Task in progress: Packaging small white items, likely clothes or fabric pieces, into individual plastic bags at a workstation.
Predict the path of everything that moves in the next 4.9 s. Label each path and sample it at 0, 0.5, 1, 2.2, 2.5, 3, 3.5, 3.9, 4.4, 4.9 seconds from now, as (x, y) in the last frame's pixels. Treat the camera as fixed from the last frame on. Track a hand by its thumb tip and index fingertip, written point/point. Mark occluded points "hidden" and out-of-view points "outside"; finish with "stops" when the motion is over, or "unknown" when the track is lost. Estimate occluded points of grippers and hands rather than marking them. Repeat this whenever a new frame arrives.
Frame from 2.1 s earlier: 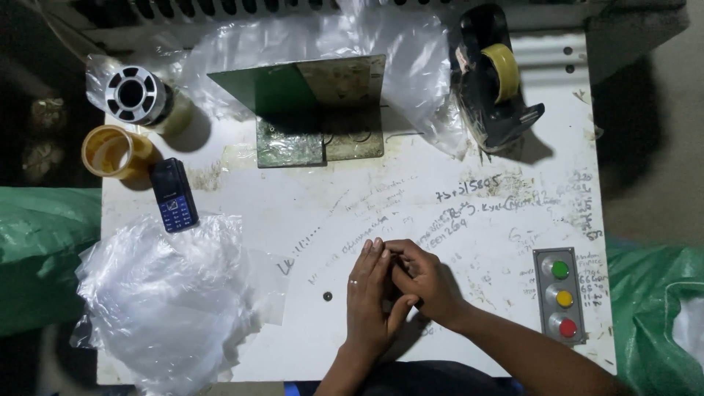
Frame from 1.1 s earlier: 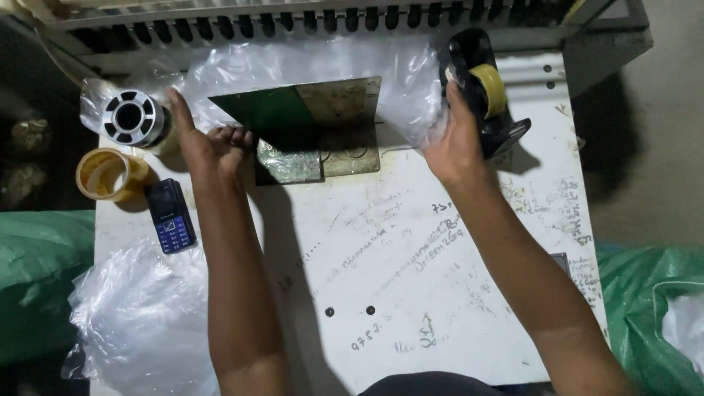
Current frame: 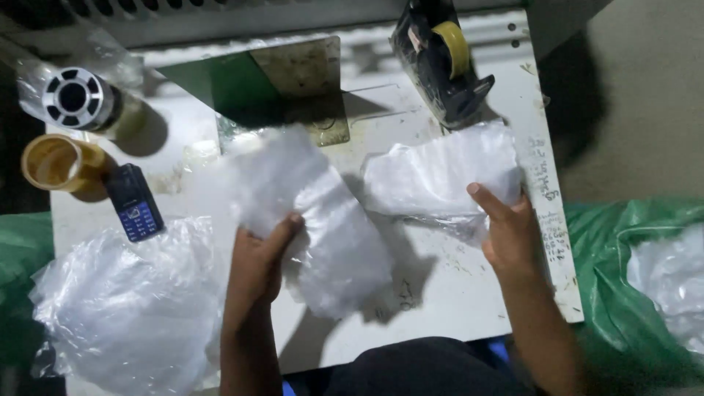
stack of clear plastic bags: (445, 176) (400, 307) (413, 350) (413, 281) (425, 272) (416, 276) (390, 295) (346, 263) (356, 260) (437, 250)
stack of clear plastic bags: (308, 220) (310, 247) (331, 222) stops
single clear plastic bag: hidden hidden hidden (244, 295) (231, 283) (223, 269) (331, 279) (330, 257) (344, 252) (435, 249)
left hand: (303, 216)/(295, 211) (369, 314)/(319, 283) (378, 330)/(368, 363) (243, 270)/(236, 275) (199, 274)/(209, 274) (242, 288)/(244, 290) (351, 277)/(355, 288) (382, 291)/(374, 286) (385, 261)/(384, 268) (457, 272)/(449, 263)
right hand: (465, 180)/(494, 167) (445, 346)/(441, 344) (421, 376)/(408, 340) (415, 284)/(427, 240) (421, 271)/(433, 240) (409, 284)/(419, 258) (389, 299)/(391, 269) (399, 306)/(384, 296) (412, 290)/(403, 249) (484, 252)/(473, 240)

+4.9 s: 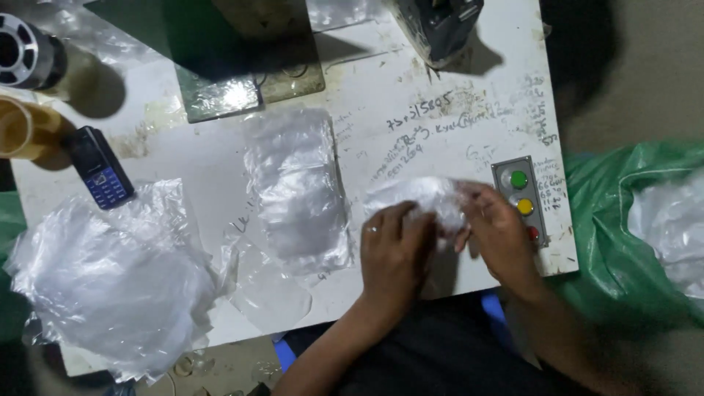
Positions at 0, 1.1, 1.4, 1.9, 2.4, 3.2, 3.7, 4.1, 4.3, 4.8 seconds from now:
stack of clear plastic bags: (416, 201) (419, 263) (406, 239) (420, 267) (424, 267) (401, 211) (404, 203) (444, 209) (446, 226) (456, 163)
single clear plastic bag: (416, 201) (422, 256) (406, 232) (421, 259) (422, 260) hidden hidden hidden hidden hidden
left hand: (438, 223)/(428, 215) (418, 239)/(413, 227) (387, 220)/(388, 215) (413, 242)/(404, 239) (410, 232)/(399, 235) (419, 237)/(412, 245) (436, 228)/(427, 235) (426, 220)/(418, 225) (398, 227)/(388, 219) (258, 290)/(255, 297)
right hand: (469, 201)/(458, 190) (422, 260)/(430, 205) (417, 290)/(404, 252) (430, 245)/(428, 227) (425, 234)/(424, 224) outside/(491, 4) (469, 137)/(472, 165) (439, 207)/(455, 201) (438, 228)/(443, 209) (381, 253)/(379, 232)

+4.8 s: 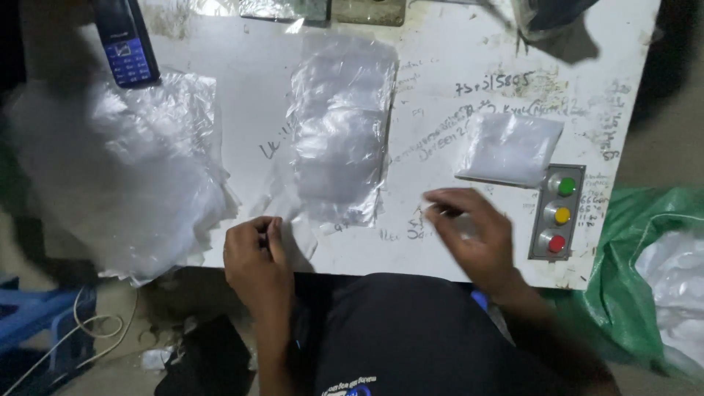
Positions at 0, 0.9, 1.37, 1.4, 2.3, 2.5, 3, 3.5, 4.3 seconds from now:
stack of clear plastic bags: (341, 130) (404, 218) (399, 288) (396, 285) (394, 235) (417, 200) (429, 205) stops
single clear plastic bag: hidden hidden hidden hidden hidden hidden (185, 182) (168, 146) (229, 147)
left hand: (274, 219)/(269, 225) (382, 201)/(363, 206) (375, 301)/(382, 289) (374, 300)/(382, 290) (384, 247)/(382, 232) (230, 202)/(237, 202) (174, 182)/(155, 181) (175, 173)/(169, 173) (217, 165)/(232, 168)
right hand: (420, 215)/(427, 194) (571, 174)/(572, 137) (485, 333)/(416, 253) (474, 348)/(417, 261) (370, 262)/(382, 215) (402, 212)/(407, 188) (416, 217)/(428, 180) (417, 217)/(429, 179) (422, 219)/(437, 179)

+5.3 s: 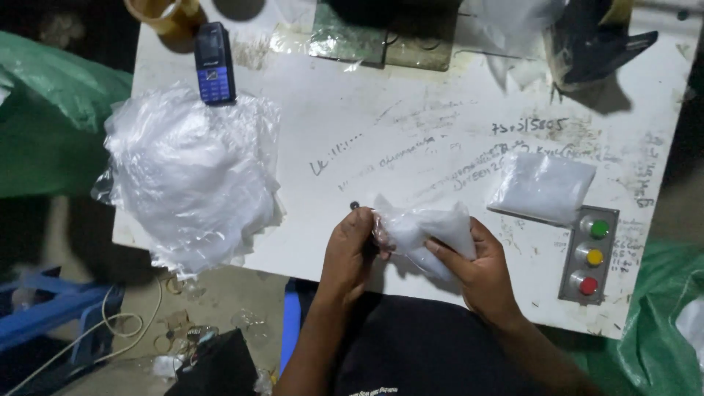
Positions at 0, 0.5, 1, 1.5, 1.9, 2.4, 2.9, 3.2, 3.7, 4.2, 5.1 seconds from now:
stack of clear plastic bags: (427, 233) (412, 230) (417, 220) (428, 200) (418, 211) (427, 264) (425, 267) (427, 270) (422, 198) (433, 203) (547, 204)
single clear plastic bag: (391, 225) (387, 214) (412, 219) (428, 200) (418, 211) (427, 264) (425, 267) (427, 270) hidden hidden hidden
left hand: (368, 208)/(376, 229) (415, 208)/(410, 209) (479, 252)/(470, 250) (430, 226)/(428, 191) (403, 205)/(404, 184) (418, 242)/(407, 238) (408, 238)/(404, 238) (419, 242)/(411, 239) (421, 224)/(421, 234) (446, 236)/(445, 240) (444, 221)/(436, 213)
right hand: (431, 247)/(441, 219) (417, 261)/(414, 231) (440, 259)/(458, 277) (434, 222)/(443, 197) (414, 259)/(413, 222) (435, 248)/(434, 238) (433, 246)/(435, 242) (432, 240)/(427, 216) (651, 1)/(633, 34) (602, 109)/(603, 137) (552, 213)/(553, 200)

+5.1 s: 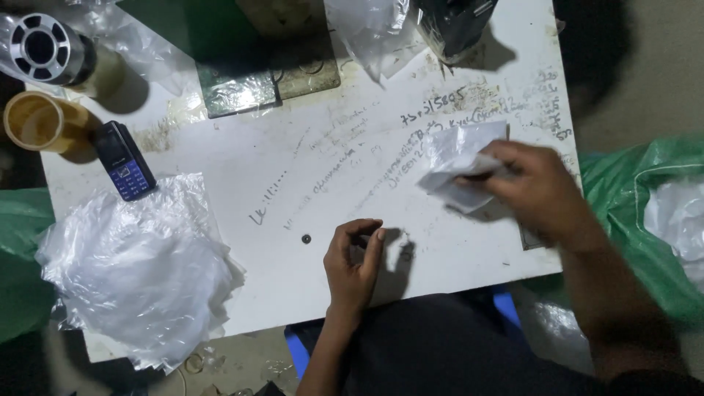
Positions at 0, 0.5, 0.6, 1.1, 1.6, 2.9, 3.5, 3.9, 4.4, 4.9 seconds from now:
stack of clear plastic bags: (464, 141) (477, 176) (553, 141) hidden hidden hidden hidden hidden hidden hidden
stack of clear plastic bags: (462, 181) (472, 152) (551, 132) hidden hidden hidden hidden hidden hidden hidden
stack of clear plastic bags: (368, 33) (368, 33) (368, 33) (368, 33) (368, 33) (368, 33) (368, 33) (368, 33) outside (398, 46)
stack of clear plastic bags: hidden hidden hidden hidden (130, 39) (130, 39) (130, 39) (130, 39) outside outside
left hand: (380, 230)/(372, 225) (382, 234)/(379, 230) (383, 238)/(380, 232) (387, 232)/(385, 229) (368, 179)/(359, 171) (333, 142)/(328, 145) (331, 140)/(327, 145) (254, 118)/(269, 113) outside/(121, 17) (59, 23)/(42, 20)
right hand: (469, 188)/(466, 176) (471, 168)/(482, 147) (537, 157)/(570, 135) (626, 222)/(668, 204) (403, 164)/(399, 146) (359, 143)/(359, 142) (361, 145)/(359, 142) (378, 125)/(376, 110) outside (421, 53)/(457, 24)

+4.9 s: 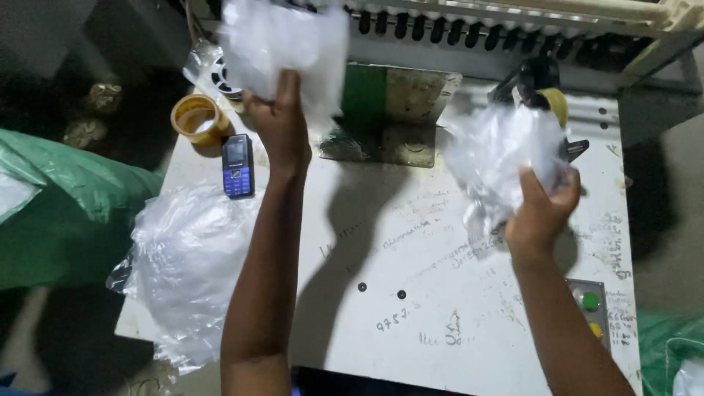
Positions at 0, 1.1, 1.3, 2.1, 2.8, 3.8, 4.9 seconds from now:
stack of clear plastic bags: (504, 160) (475, 310) (475, 320) (440, 379) (425, 340) (467, 345) (467, 338)
stack of clear plastic bags: (286, 55) (379, 246) stops
single clear plastic bag: hidden hidden hidden hidden hidden (236, 262) (255, 301)
left hand: (289, 70)/(273, 64) (461, 337)/(458, 323) (490, 321)/(474, 313) outside (411, 388)/(398, 347) (237, 263)/(235, 266) (226, 300)/(241, 294)
right hand: (522, 170)/(555, 159) (503, 310)/(496, 280) (490, 285)/(485, 258) outside (440, 374)/(438, 355) (458, 356)/(463, 341) (458, 349)/(463, 333)

